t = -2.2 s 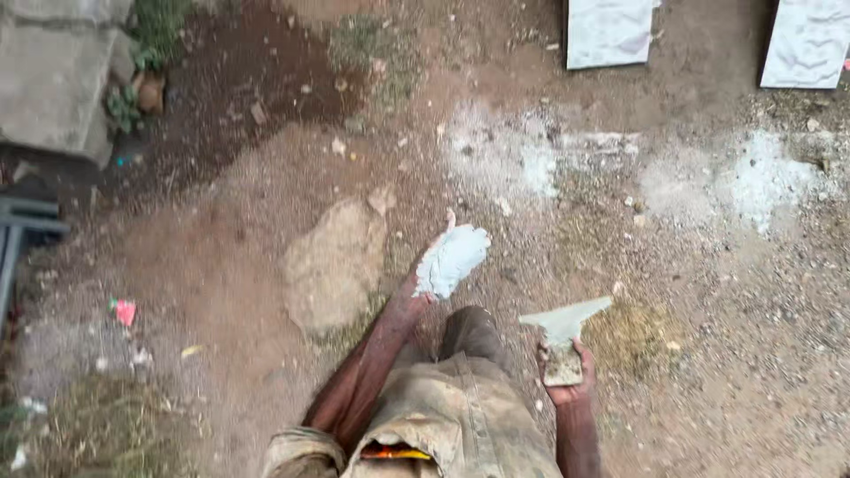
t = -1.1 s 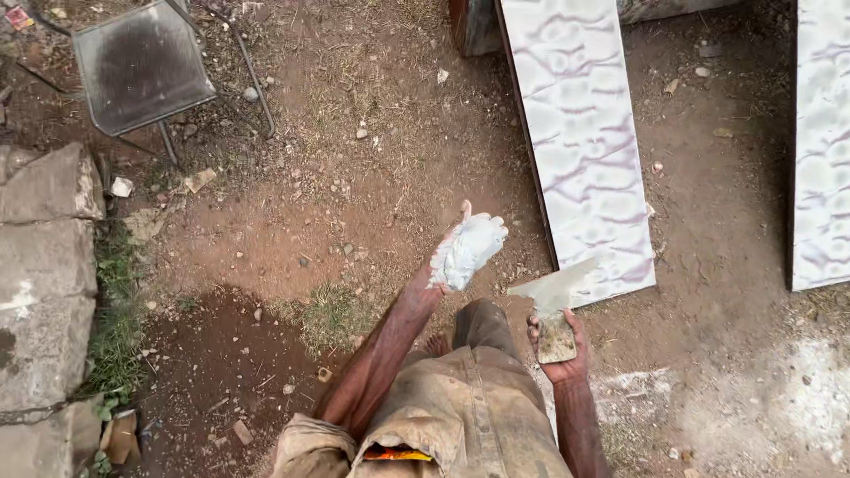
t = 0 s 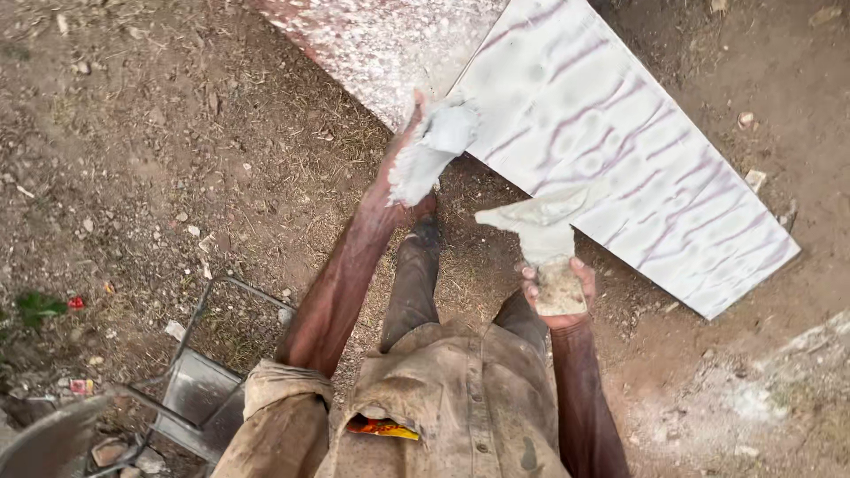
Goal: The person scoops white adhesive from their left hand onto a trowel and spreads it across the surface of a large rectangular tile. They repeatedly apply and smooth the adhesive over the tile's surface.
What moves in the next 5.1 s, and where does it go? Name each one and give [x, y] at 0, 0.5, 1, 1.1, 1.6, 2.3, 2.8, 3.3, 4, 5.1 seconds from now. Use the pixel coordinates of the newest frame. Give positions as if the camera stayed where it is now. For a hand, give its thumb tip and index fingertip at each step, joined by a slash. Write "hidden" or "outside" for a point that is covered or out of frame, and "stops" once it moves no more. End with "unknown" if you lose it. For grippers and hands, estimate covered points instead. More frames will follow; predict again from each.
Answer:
T-shaped putty trowel: [550, 244] [557, 60] [542, 54] [541, 50] [529, 70] [447, 161] [430, 179] [436, 205] [562, 76] [480, 169]
left hand: [415, 97]/[465, 103] [379, 170]/[422, 180] [375, 182]/[413, 193] [375, 179]/[412, 191] [368, 179]/[407, 191] [324, 185]/[368, 194] [327, 169]/[367, 175] [417, 100]/[471, 127] [382, 186]/[414, 197] [346, 174]/[383, 188]
right hand: [575, 261]/[537, 241] [544, 102]/[573, 71] [527, 71]/[558, 39] [525, 68]/[556, 35] [502, 95]/[541, 63] [413, 176]/[450, 154] [403, 196]/[435, 172] [438, 246]/[448, 206] [547, 98]/[577, 73] [451, 183]/[491, 161]

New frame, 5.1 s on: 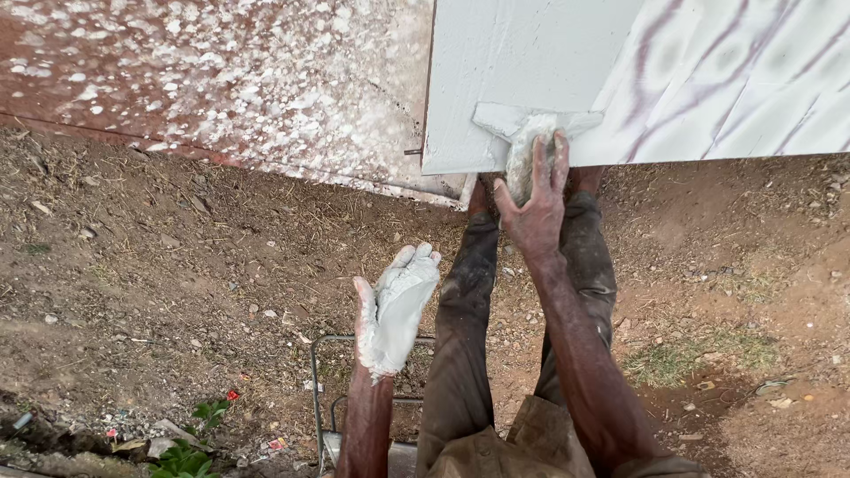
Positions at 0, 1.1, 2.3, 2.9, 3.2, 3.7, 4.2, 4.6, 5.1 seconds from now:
T-shaped putty trowel: [533, 141] [617, 256] [632, 186] [615, 200] outside outside outside [600, 133] [512, 196]
left hand: [352, 278]/[409, 251] [549, 154]/[608, 124] [550, 103]/[630, 77] outside/[655, 8] [461, 105]/[516, 95] [459, 242]/[508, 227] [464, 239]/[512, 225] [420, 263]/[471, 247] [373, 254]/[421, 227]
right hand: [497, 178]/[546, 124] [658, 294]/[593, 238] [618, 254]/[660, 183] [636, 268]/[631, 199] [697, 71]/[709, 1] outside [641, 29]/outside [559, 167]/[613, 121] [481, 230]/[526, 186]

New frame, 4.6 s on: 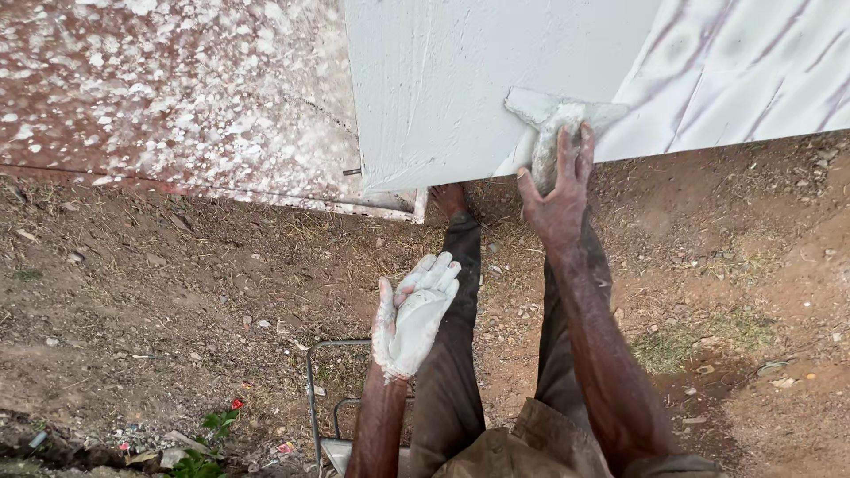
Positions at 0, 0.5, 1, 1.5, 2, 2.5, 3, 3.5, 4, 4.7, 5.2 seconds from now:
T-shaped putty trowel: [558, 130] [471, 201] [510, 302] outside outside outside outside [429, 172] [420, 261] [614, 170] outside
left hand: [378, 278]/[432, 257] [325, 273]/[378, 240] [429, 178]/[486, 169] [388, 279]/[421, 248] [427, 305]/[459, 283] [418, 293]/[452, 265] [405, 302]/[440, 276] [357, 327]/[390, 295] [367, 196]/[424, 174] [403, 138]/[488, 107] [409, 193]/[485, 155]
right hand: [520, 168]/[570, 118] [443, 238]/[484, 191] [561, 305]/[488, 280] outside outside outside outside [417, 223]/[434, 168] [434, 318]/[428, 259] [667, 218]/[599, 177] outside

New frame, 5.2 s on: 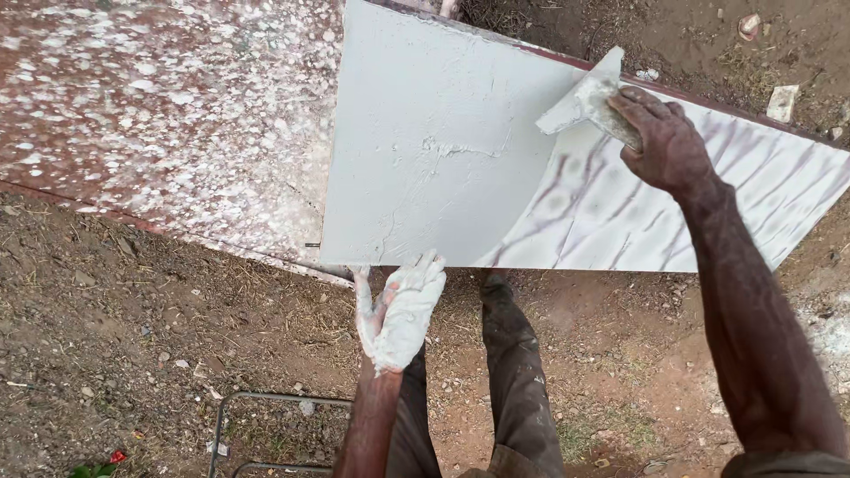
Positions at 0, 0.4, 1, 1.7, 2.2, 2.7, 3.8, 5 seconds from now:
T-shaped putty trowel: [598, 102] [455, 55] [490, 283] [402, 223] [450, 128] [552, 236] [437, 50] [475, 352]
left hand: [353, 272]/[417, 252] [347, 305]/[405, 278] [308, 271]/[373, 230] [296, 363]/[339, 327] [308, 289]/[352, 249] [334, 275]/[390, 254] [336, 348]/[382, 331] [369, 272]/[428, 269]
right hand: [623, 147]/[609, 88] [513, 86]/[471, 44] [511, 310]/[485, 301] [452, 212]/[410, 213] [481, 194]/[455, 151] [570, 256]/[559, 258] [422, 87]/[450, 36] [484, 407]/[469, 341]

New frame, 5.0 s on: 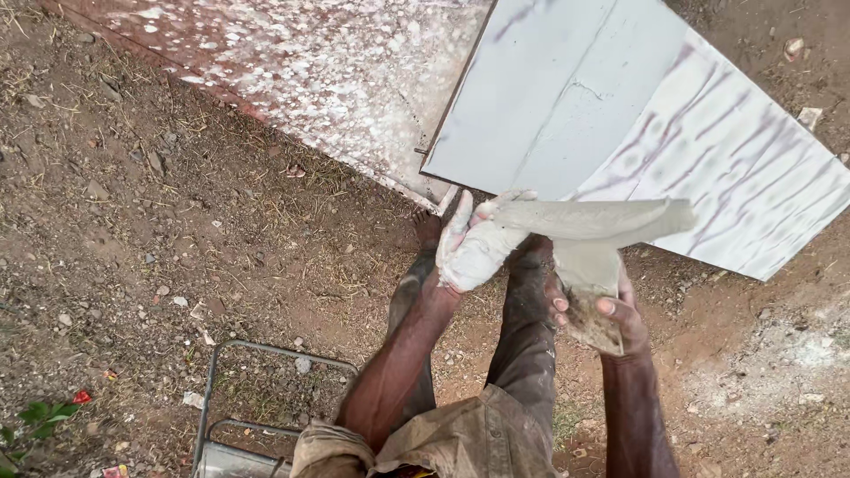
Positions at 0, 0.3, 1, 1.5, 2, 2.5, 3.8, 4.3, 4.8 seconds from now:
T-shaped putty trowel: [587, 256] [515, 254] [598, 249] [663, 101] [651, 109] [566, 219] [687, 143] [676, 124] [643, 171]
left hand: [463, 192]/[521, 195] [458, 175]/[519, 158] [506, 125]/[582, 136] [469, 269]/[498, 274] [486, 270]/[514, 275] [454, 266]/[482, 270] [534, 216]/[545, 226] [533, 275]/[537, 281] [534, 274]/[540, 279]
right hand: [593, 304]/[578, 249] [526, 302]/[536, 245] [603, 281]/[595, 235] [653, 123]/[672, 86] [631, 134]/[666, 97] [536, 232]/[579, 213] [676, 181]/[693, 148] [662, 135]/[683, 114] [621, 199]/[653, 168]

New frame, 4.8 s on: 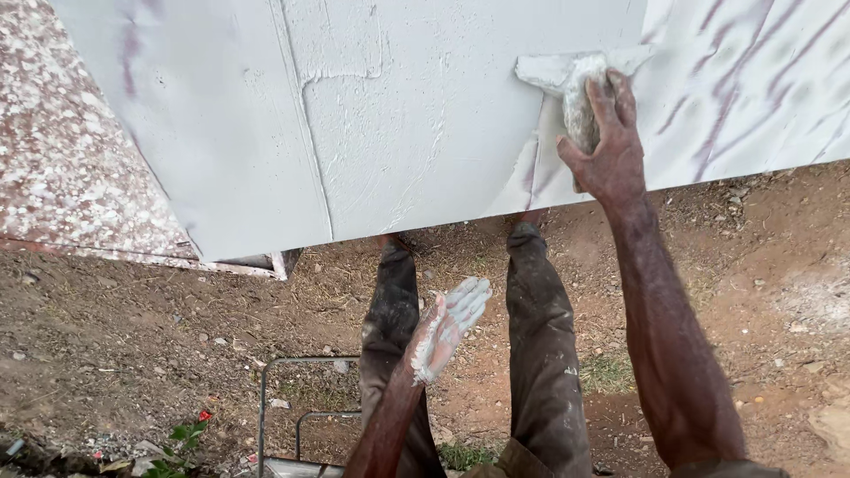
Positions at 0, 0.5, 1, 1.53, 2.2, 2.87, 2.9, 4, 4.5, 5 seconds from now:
T-shaped putty trowel: [582, 85] [464, 243] [434, 313] [399, 41] outside [374, 71] [379, 100] [442, 334] [572, 282] [639, 262]
left hand: [438, 296]/[473, 280] [380, 284]/[407, 271] [362, 251]/[434, 210] [304, 285]/[354, 256] [321, 325]/[362, 302] [311, 337]/[357, 315] [309, 339]/[356, 316] [293, 288]/[365, 222] [376, 247]/[466, 208] [472, 228]/[586, 187]
right hand: [562, 137]/[597, 74] [440, 274]/[474, 234] [436, 361]/[443, 312] [392, 108]/[423, 31] [349, 1]/outside [379, 129]/[397, 69] [382, 151]/[400, 93] [457, 383]/[446, 321] [608, 319]/[568, 280] [678, 305]/[635, 236]

